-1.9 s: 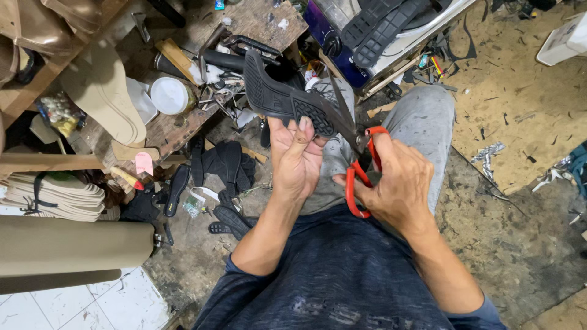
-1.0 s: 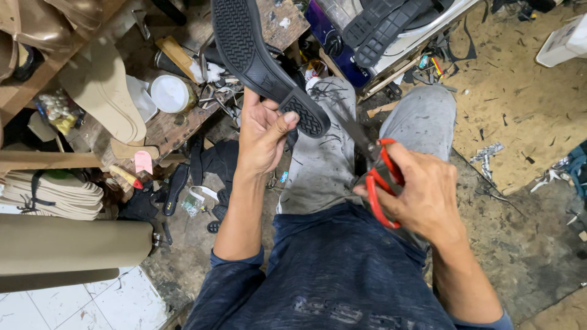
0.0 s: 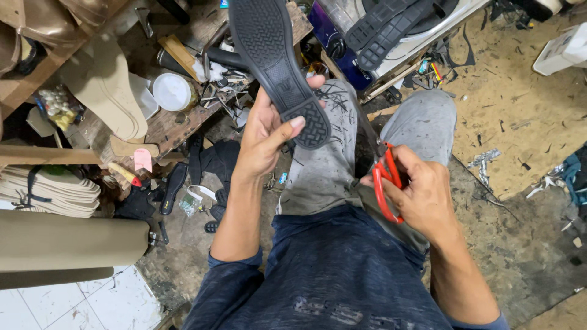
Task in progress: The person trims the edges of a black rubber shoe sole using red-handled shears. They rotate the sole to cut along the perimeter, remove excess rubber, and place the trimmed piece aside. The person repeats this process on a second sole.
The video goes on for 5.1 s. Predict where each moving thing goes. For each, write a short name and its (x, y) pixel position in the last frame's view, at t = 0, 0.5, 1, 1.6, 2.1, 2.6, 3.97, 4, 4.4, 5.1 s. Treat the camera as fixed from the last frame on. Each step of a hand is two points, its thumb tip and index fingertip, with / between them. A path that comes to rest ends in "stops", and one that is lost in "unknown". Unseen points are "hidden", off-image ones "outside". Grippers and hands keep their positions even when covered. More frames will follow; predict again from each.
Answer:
red-handled shears: (381, 156) (399, 147) (424, 152) (420, 168) (434, 178) (411, 157) (396, 169) (396, 169) (391, 165) (400, 200)
black rubber shoe sole: (277, 68) (279, 89) (287, 135) (288, 121) (288, 121) hidden hidden hidden hidden hidden
black rubber shoe sole: (374, 18) (374, 18) (374, 18) (374, 18) (374, 18) outside (333, 42) (332, 45) (320, 52) (356, 80)
left hand: (301, 124)/(295, 76) (287, 133)/(295, 93) (277, 155)/(283, 149) (346, 176)/(326, 142) (345, 136)/(333, 112) (393, 28)/(383, 0) (343, 88)/(339, 55) (343, 90)/(339, 56) (340, 96)/(332, 61) (339, 95)/(344, 74)
right hand: (372, 176)/(389, 169) (387, 169)/(399, 165) (414, 173)/(416, 176) (405, 192)/(423, 181) (417, 189)/(426, 186) (399, 171)/(412, 167) (388, 190)/(410, 188) (388, 189)/(409, 189) (381, 184)/(402, 187) (382, 182)/(378, 178)

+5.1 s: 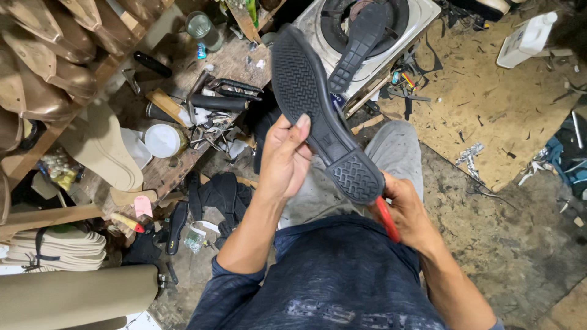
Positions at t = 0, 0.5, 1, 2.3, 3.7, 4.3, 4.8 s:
red-handled shears: (382, 211) (390, 224) (386, 232) (361, 173) (359, 168) (377, 170) (370, 170)
black rubber shoe sole: (316, 115) (310, 126) (313, 130) (304, 133) (316, 156) (303, 158) (298, 165)
left hand: (308, 125)/(311, 107) (319, 139)/(311, 113) (318, 141)/(310, 114) (308, 134)/(297, 97) (318, 146)/(311, 114) (310, 153)/(310, 121) (307, 170)/(312, 136)
right hand: (364, 197)/(360, 193) (362, 197)/(366, 186) (358, 193)/(360, 186) (353, 190)/(364, 164) (350, 188)/(371, 173) (367, 193)/(389, 174) (367, 199)/(383, 167)

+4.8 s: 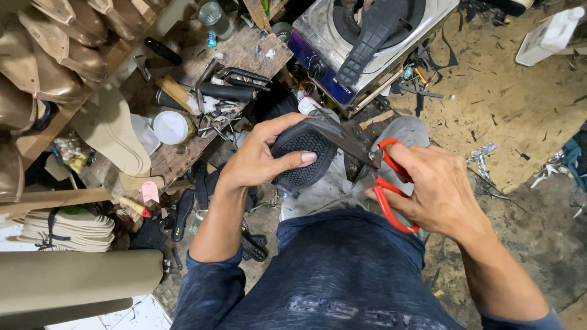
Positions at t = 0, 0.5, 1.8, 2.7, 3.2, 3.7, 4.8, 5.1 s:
red-handled shears: (375, 163) (380, 170) (380, 180) (381, 165) (375, 176) (376, 181) (374, 164) (357, 165)
black rubber shoe sole: (303, 156) (299, 159) (301, 165) (306, 151) (307, 158) (307, 159) (253, 85) (268, 98)
left hand: (311, 161)/(317, 126) (306, 169)/(317, 138) (304, 174)/(315, 149) (313, 153)/(317, 125) (313, 162)/(319, 135) (312, 161)/(317, 137) (301, 117)/(266, 80) (293, 121)/(260, 87)
right hand: (371, 192)/(389, 161) (377, 201)/(410, 178) (385, 214)/(401, 187) (371, 193)/(392, 165) (369, 210)/(373, 187) (373, 206)/(373, 192) (361, 183)/(367, 172) (343, 192)/(365, 166)

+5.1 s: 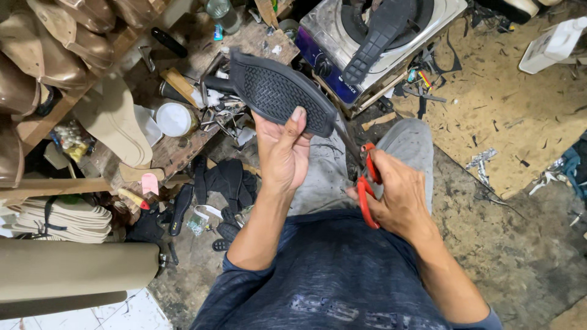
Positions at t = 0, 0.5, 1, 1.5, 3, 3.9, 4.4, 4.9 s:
black rubber shoe sole: (275, 92) (273, 96) (263, 87) (280, 92) (280, 106) (291, 116) (300, 126) (320, 140)
left hand: (300, 116)/(267, 81) (303, 125)/(264, 89) (298, 123)/(260, 78) (308, 134)/(278, 84) (303, 133)/(267, 75) (302, 127)/(280, 88) (300, 127)/(279, 95) (318, 140)/(299, 103)
right hand: (346, 190)/(369, 165) (334, 184)/(363, 158) (343, 189)/(369, 169) (346, 185)/(377, 169) (349, 190)/(362, 167) (348, 187)/(369, 179) (354, 186)/(363, 174) (352, 175)/(371, 166)

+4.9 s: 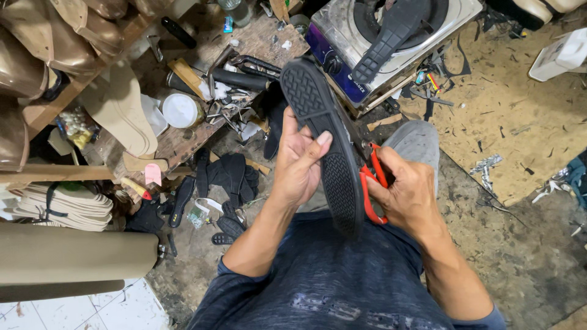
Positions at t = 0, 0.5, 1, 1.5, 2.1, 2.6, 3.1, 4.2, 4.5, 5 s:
red-handled shears: (367, 163) (361, 169) (368, 159) (371, 159) (382, 167) (384, 159) (379, 160) (360, 159) (368, 156) (377, 161)
black rubber shoe sole: (328, 138) (318, 142) (318, 143) (315, 137) (303, 130) (299, 127) (258, 68) (260, 71) (264, 74) (269, 86)
left hand: (327, 137)/(309, 99) (305, 123)/(291, 101) (316, 132)/(310, 107) (315, 133)/(313, 105) (298, 133)/(310, 107) (295, 135)/(299, 118) (302, 113)/(289, 83) (297, 115)/(267, 66) (297, 116)/(269, 66) (275, 110)/(278, 85)
right hand: (359, 174)/(378, 166) (354, 191)/(369, 168) (354, 178)/(376, 158) (355, 180)/(378, 160) (376, 190)/(398, 170) (379, 179)/(400, 164) (365, 182)/(375, 168) (343, 191)/(375, 170) (348, 185)/(377, 160) (366, 176)/(383, 173)

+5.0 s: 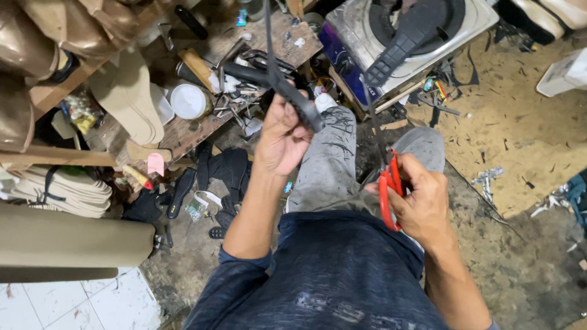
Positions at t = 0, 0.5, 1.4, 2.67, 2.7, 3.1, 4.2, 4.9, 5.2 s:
red-handled shears: (386, 165) (384, 168) (393, 169) (390, 162) (390, 162) (412, 158) (415, 184) (393, 178) (384, 181)
black rubber shoe sole: (283, 82) (291, 108) (284, 98) (303, 113) (303, 113) (272, 120) (304, 142) (283, 135) (280, 141)
left hand: (288, 108)/(291, 83) (293, 119)/(312, 58) (277, 91)/(318, 68) (298, 104)/(343, 112) (298, 104)/(343, 112) (319, 135)/(307, 77) (366, 134)/(347, 80) (293, 130)/(284, 126) (378, 158)/(374, 130)
right hand: (374, 180)/(391, 178) (372, 187)/(389, 183) (371, 190)/(397, 170) (379, 190)/(416, 169) (378, 190)/(417, 171) (394, 172)/(407, 164) (414, 187)/(406, 194) (380, 183)/(383, 187) (374, 169)/(374, 159)

